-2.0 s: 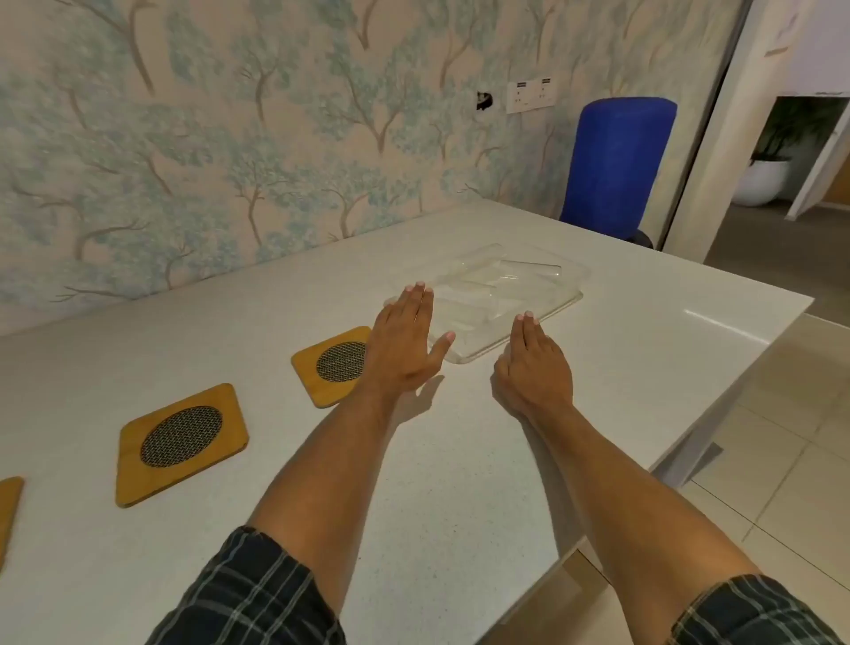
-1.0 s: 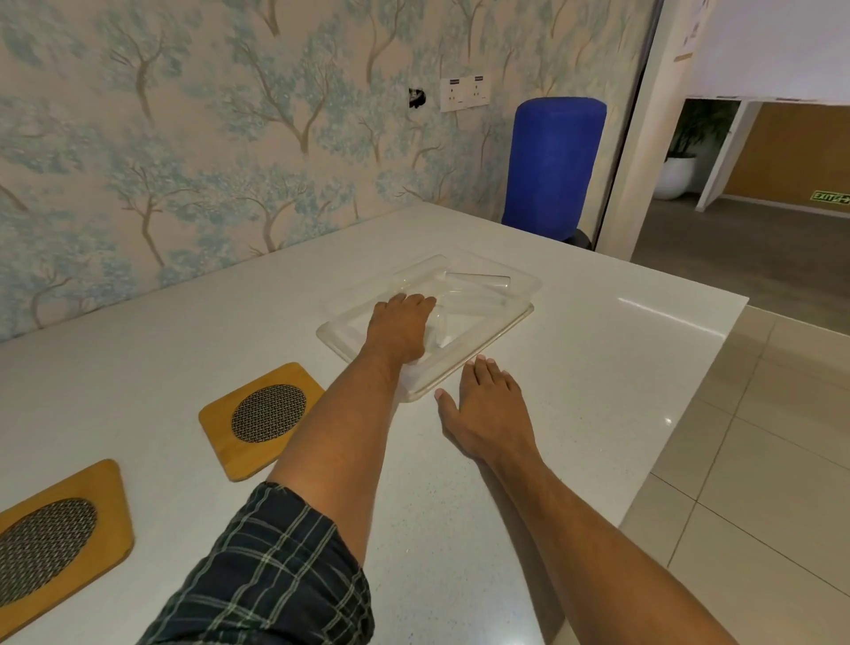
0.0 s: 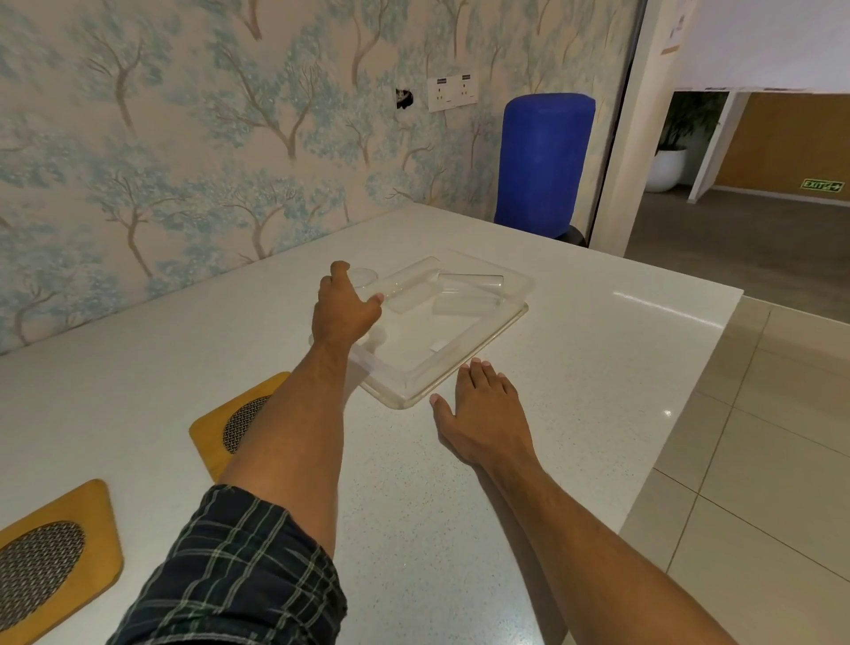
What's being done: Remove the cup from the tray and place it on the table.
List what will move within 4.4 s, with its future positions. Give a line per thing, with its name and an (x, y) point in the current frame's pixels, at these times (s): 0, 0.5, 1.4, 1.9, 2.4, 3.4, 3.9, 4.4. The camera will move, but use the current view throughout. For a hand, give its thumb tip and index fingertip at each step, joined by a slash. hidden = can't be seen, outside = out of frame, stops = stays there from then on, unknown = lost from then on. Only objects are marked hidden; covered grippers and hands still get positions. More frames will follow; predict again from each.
clear plastic cup: (409, 286) (409, 286) (414, 286) (407, 283) (406, 265) (401, 278) stops
left hand: (380, 297)/(346, 269) (378, 297)/(345, 260) (422, 307)/(411, 281) (413, 301)/(399, 270) (424, 274)/(412, 241) (422, 273)/(407, 258) (489, 307)/(509, 263) (483, 300)/(506, 271)

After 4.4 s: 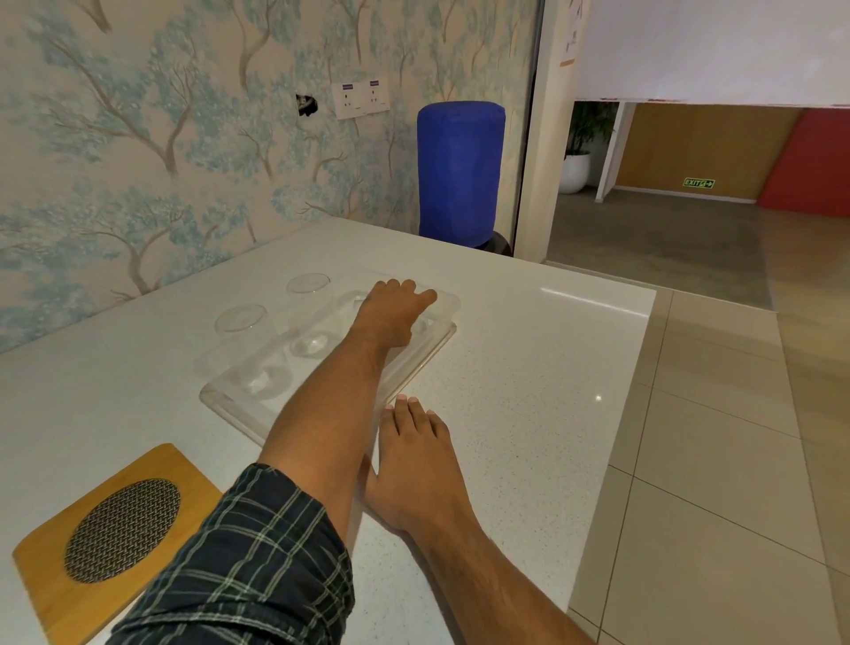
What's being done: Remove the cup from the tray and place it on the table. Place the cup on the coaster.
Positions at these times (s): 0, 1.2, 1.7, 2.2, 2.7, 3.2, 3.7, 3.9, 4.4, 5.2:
clear plastic cup: (251, 348) (251, 348) (251, 348) (251, 348) (257, 354) (252, 350) (160, 350) (34, 391) outside hidden
clear plastic cup: (398, 314) (364, 286) stops
left hand: (406, 326)/(428, 292) (380, 284)/(360, 256) (385, 283)/(376, 241) (330, 290)/(293, 237) (289, 329)/(257, 307) (276, 333)/(253, 297) (194, 328)/(164, 279) (85, 357)/(52, 299) outside unknown
right hand: (357, 446)/(388, 398) (354, 446)/(388, 399) (357, 446)/(391, 399) (347, 459)/(371, 438) (349, 461)/(374, 451) (348, 460)/(374, 450) (348, 474)/(375, 489) (340, 497)/(360, 509) outside unknown

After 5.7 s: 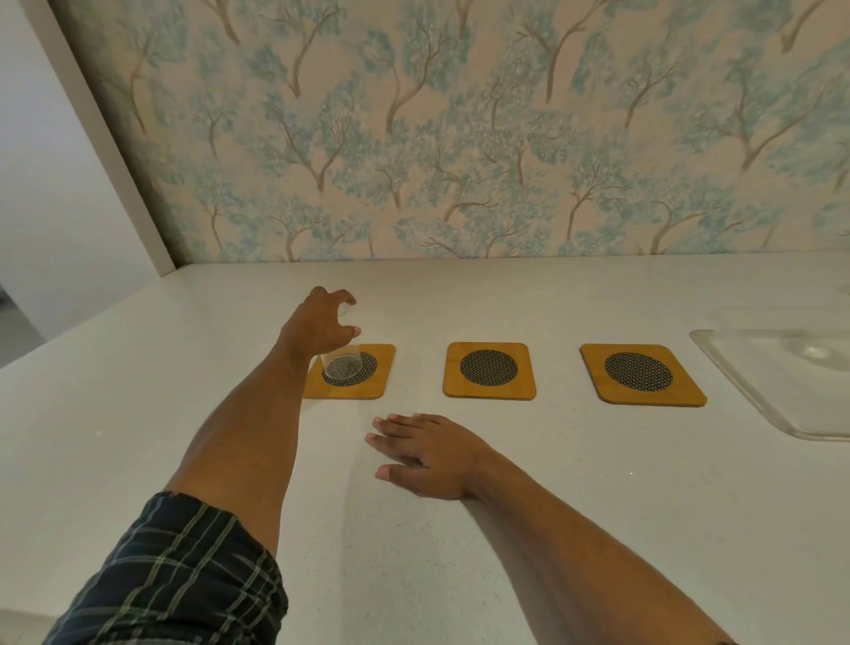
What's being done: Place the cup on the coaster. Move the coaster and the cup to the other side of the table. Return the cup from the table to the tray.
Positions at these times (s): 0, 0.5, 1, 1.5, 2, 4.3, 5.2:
clear plastic cup: (834, 324) (834, 324) (834, 324) (834, 324) (834, 324) outside (628, 291)
left hand: (358, 332)/(352, 304) (358, 332)/(356, 307) (363, 334)/(352, 304) (487, 326)/(481, 289) (647, 331)/(639, 293) outside (650, 293)/(625, 240)
right hand: (381, 463)/(371, 428) (380, 463)/(373, 429) (381, 461)/(375, 430) (430, 449)/(429, 411) (633, 406)/(634, 376) (702, 430)/(712, 432) (655, 412)/(659, 380)

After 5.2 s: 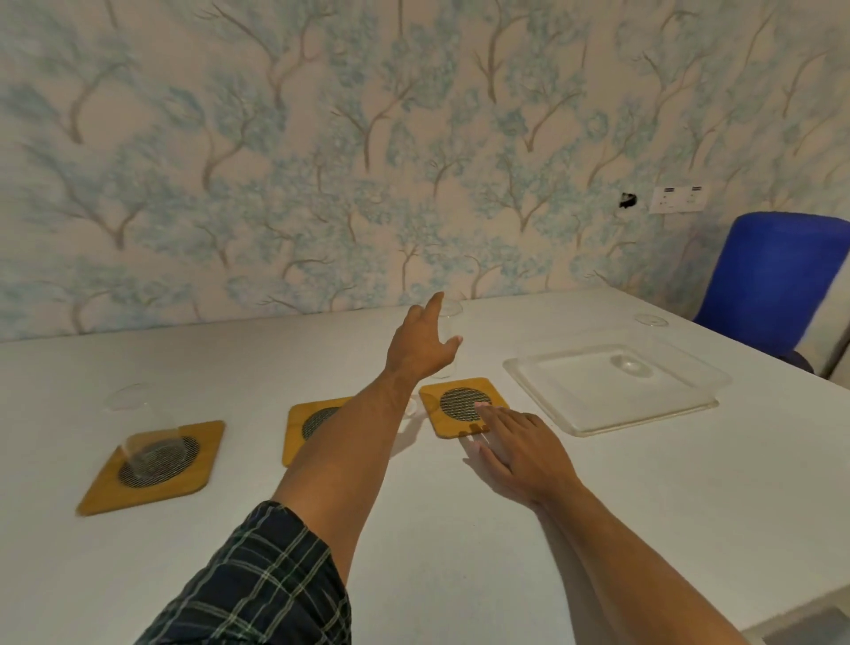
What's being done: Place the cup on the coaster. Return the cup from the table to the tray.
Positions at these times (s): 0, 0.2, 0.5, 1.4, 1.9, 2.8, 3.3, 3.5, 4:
clear plastic cup: (440, 338) (406, 347) (348, 352) (288, 388) (325, 395) (333, 393) stops
left hand: (458, 337)/(435, 293) (425, 341)/(400, 297) (372, 347)/(345, 303) (311, 384)/(280, 343) (345, 393)/(319, 351) (353, 389)/(322, 345) (383, 349)/(355, 307) (420, 343)/(394, 302) (550, 354)/(529, 315)
right hand: (475, 441)/(477, 411) (411, 454)/(409, 416) (299, 494)/(294, 456) (289, 524)/(276, 502) (289, 519)/(282, 501) (291, 518)/(286, 507) (349, 475)/(341, 445) (411, 446)/(404, 418) (544, 437)/(536, 419)

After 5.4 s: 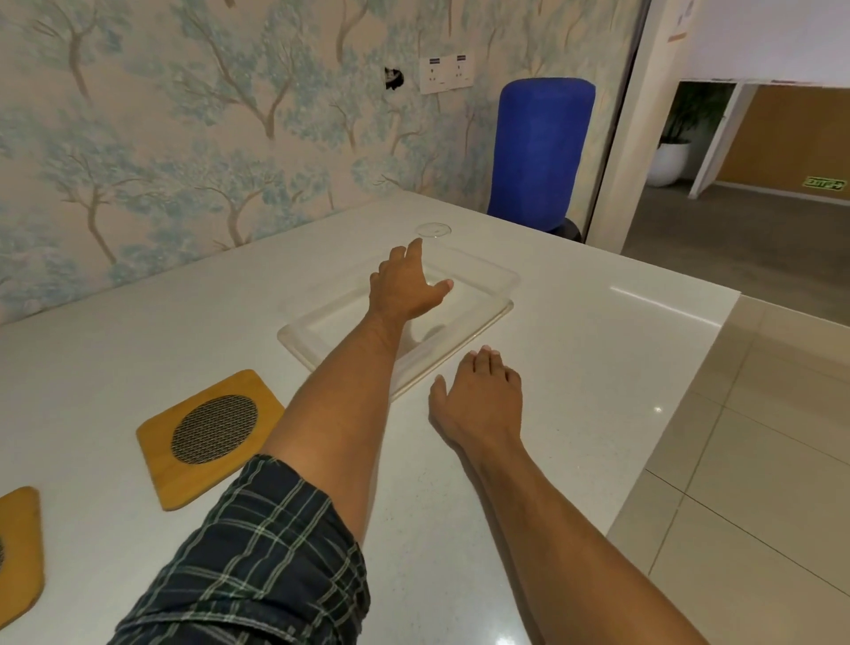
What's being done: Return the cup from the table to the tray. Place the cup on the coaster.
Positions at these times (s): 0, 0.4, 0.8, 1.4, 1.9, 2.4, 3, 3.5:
clear plastic cup: (432, 258) (432, 258) (432, 255) (401, 235) (216, 295) (160, 406) (192, 399) (146, 430)
left hand: (452, 280)/(415, 239) (460, 247)/(414, 215) (461, 243)/(424, 220) (422, 218)/(383, 189) (234, 271)/(176, 220) (169, 395)/(121, 350) (203, 382)/(151, 338) (159, 413)/(70, 339)
right hand: (440, 375)/(477, 351) (438, 375)/(476, 351) (440, 375)/(476, 347) (439, 374)/(477, 353) (456, 396)/(460, 400) (209, 545)/(202, 494) outside/(150, 579) outside/(146, 585)

